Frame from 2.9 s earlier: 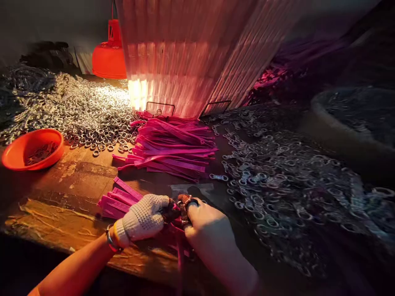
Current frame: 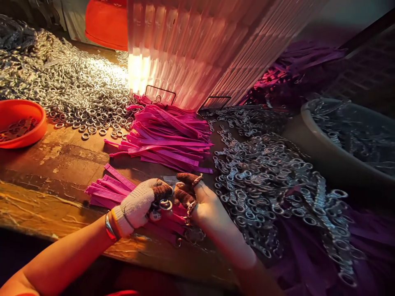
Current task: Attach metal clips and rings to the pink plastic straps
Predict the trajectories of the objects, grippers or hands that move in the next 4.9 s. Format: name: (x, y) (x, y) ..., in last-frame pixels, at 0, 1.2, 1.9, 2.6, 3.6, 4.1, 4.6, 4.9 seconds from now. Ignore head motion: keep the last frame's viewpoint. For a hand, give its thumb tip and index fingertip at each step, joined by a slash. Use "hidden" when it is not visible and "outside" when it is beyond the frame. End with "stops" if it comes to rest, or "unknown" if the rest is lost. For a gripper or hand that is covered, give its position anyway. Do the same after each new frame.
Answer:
pink plastic strap: hidden (184, 161) (194, 162) (149, 174) (150, 175) (159, 196) hidden hidden
handful of metal rings: (157, 211) (162, 207) hidden hidden hidden (122, 194) (162, 209) (158, 211)
metal swivel clip: (179, 190) (179, 197) (202, 178) (174, 195) (182, 195) (190, 197) stops
left hand: (174, 186)/(173, 194) (179, 184)/(176, 193) (193, 168)/(199, 165) (179, 187)/(170, 199) (166, 201)/(163, 207) (142, 177)/(144, 177) (179, 190)/(183, 190) (172, 194)/(176, 189)
right hand: (176, 190)/(177, 181) (181, 198)/(176, 198) (201, 175)/(192, 166) (189, 211)/(177, 206) (180, 210)/(177, 206) (229, 209)/(227, 206) (251, 205)/(245, 208) (251, 209)/(249, 210)

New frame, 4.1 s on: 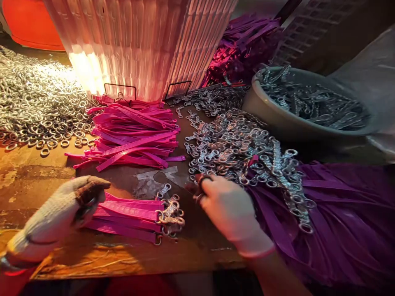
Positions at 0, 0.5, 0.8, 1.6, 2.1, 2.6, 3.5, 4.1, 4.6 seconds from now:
pink plastic strap: hidden hidden hidden hidden hidden hidden (119, 189) (130, 210) (134, 211)
handful of metal rings: (83, 212) (130, 216) (125, 219) (123, 227) (127, 224) (122, 212) (104, 194) (110, 220) (115, 222)
metal swivel clip: hidden hidden hidden hidden (156, 200) (144, 191) (135, 201) (143, 190) (144, 192)
left hand: (104, 188)/(109, 186) (144, 192)/(150, 190) (138, 198)/(141, 191) (136, 200)/(136, 203) (143, 196)/(141, 210) (134, 183)/(133, 192) (110, 173)/(112, 172) (132, 190)/(128, 204) (135, 193)/(134, 207)
right hand: (200, 195)/(199, 193) (220, 186)/(217, 190) (221, 189)/(220, 190) (223, 189)/(218, 188) (154, 203)/(146, 202) (144, 195)/(139, 197) (137, 201)/(139, 210) (152, 199)/(144, 196) (154, 200)/(146, 196)

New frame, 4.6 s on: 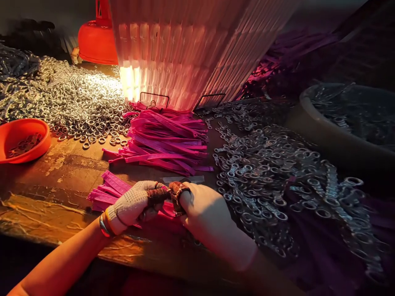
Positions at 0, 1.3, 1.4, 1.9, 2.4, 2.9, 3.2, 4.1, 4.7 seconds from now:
pink plastic strap: (165, 206) (156, 199) (155, 200) hidden hidden hidden hidden hidden hidden
pink plastic strap: hidden hidden hidden hidden hidden hidden hidden (140, 170) (135, 183)
handful of metal rings: (148, 212) (128, 199) (127, 198) (157, 215) hidden hidden hidden (125, 209) (123, 207)
metal swivel clip: (174, 192) (196, 208) (197, 208) hidden hidden hidden hidden hidden hidden
metal swivel clip: hidden hidden hidden hidden (177, 208) (163, 203) (155, 205) (158, 167) (154, 196)
left hand: (169, 190)/(165, 203) (133, 201)/(140, 190) (139, 197)/(146, 187) (177, 191)/(174, 208) (178, 210)/(166, 230) (161, 207)/(154, 217) (149, 193)/(146, 208) (135, 182)/(142, 183) (128, 179)/(135, 180)
right hand: (184, 201)/(176, 196) (187, 233)/(193, 230) (205, 228)/(205, 221) (255, 207)/(247, 207) (188, 215)/(172, 194) (173, 215)/(163, 214) (158, 209)/(160, 214) (163, 174)/(159, 170) (155, 197)/(154, 202)

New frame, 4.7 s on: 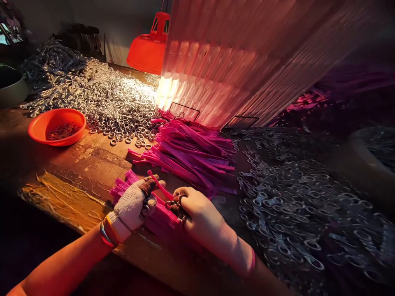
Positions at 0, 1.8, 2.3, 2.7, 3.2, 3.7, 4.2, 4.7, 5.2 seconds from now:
pink plastic strap: (160, 186) (181, 201) (190, 206) (190, 206) hidden hidden hidden hidden hidden
handful of metal rings: (147, 206) hidden hidden (166, 199) (181, 215) (177, 223) (176, 225) (169, 222) (164, 222)
metal swivel clip: (175, 203) (217, 214) (223, 225) (223, 225) hidden hidden hidden hidden hidden
metal swivel clip: hidden hidden hidden outside (314, 240) (219, 214) (197, 213) (192, 197) (201, 206)
right hand: (177, 205)/(175, 209) (214, 233)/(214, 229) (282, 225)/(274, 219) outside (242, 203)/(237, 206) (234, 215)/(224, 199) (200, 214)/(193, 206) (194, 200)/(191, 191) (203, 216)/(191, 194)

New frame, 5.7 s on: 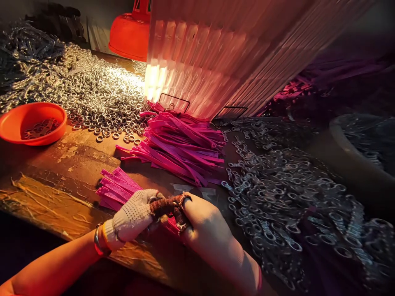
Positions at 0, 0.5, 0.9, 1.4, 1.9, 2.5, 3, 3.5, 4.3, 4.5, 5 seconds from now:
pink plastic strap: hidden hidden (150, 152) (152, 153) (150, 155) (161, 188) (172, 210) (184, 208) (163, 197) (175, 203) hidden
handful of metal rings: (156, 224) (146, 222) (132, 199) (135, 200) (130, 192) (142, 215) hidden hidden hidden (147, 204) (161, 216)
metal swivel clip: (179, 204) (163, 207) (163, 167) (162, 166) (160, 175) (170, 193) (174, 201) (186, 205) (196, 205) (195, 204) hidden
left hand: (174, 202)/(165, 217) (162, 190)/(156, 208) (140, 175)/(145, 173) (145, 180)/(152, 178) (141, 170)/(145, 169) (161, 186)/(155, 199) (173, 207)/(163, 215) (180, 208)/(177, 216) unknown
right hand: (177, 213)/(173, 212) (166, 209)/(167, 212) (167, 170)/(165, 171) (162, 167)/(164, 167) (160, 180)/(157, 177) (180, 204)/(167, 198) (185, 210)/(179, 210) (198, 221)/(185, 199) (207, 234)/(206, 235) (234, 212)/(228, 204) (239, 192)/(232, 187)

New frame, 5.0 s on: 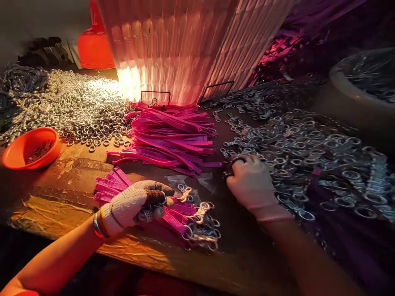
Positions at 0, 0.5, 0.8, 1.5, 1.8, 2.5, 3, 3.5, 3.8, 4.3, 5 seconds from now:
pink plastic strap: hidden hidden hidden (166, 157) (167, 166) (145, 200) (132, 190) (134, 197) (136, 203) (176, 214) (177, 222)
handful of metal rings: (148, 211) (157, 228) (151, 217) (144, 201) hidden hidden hidden hidden hidden hidden hidden
metal swivel clip: (230, 164) (182, 197) (176, 200) (188, 173) (187, 180) (194, 217) (157, 210) (156, 209) (158, 220) (184, 203) (190, 206)
left hand: (169, 194)/(173, 195) (179, 201)/(171, 212) (173, 194)/(163, 208) (157, 176)/(159, 182) (154, 184)/(163, 178) (111, 138)/(112, 134) (63, 172)/(58, 160) (119, 193)/(131, 184) (119, 199)/(131, 191) (181, 196)/(174, 211) (186, 214)/(194, 218)
right hand: (233, 173)/(227, 169) (181, 214)/(174, 215) (177, 211)/(171, 209) (195, 178)/(188, 173) (189, 172)/(180, 180) (191, 200)/(182, 196) (167, 217)/(160, 212) (167, 216)/(160, 215) (169, 230)/(163, 229) (202, 220)/(182, 207) (211, 227)/(199, 224)

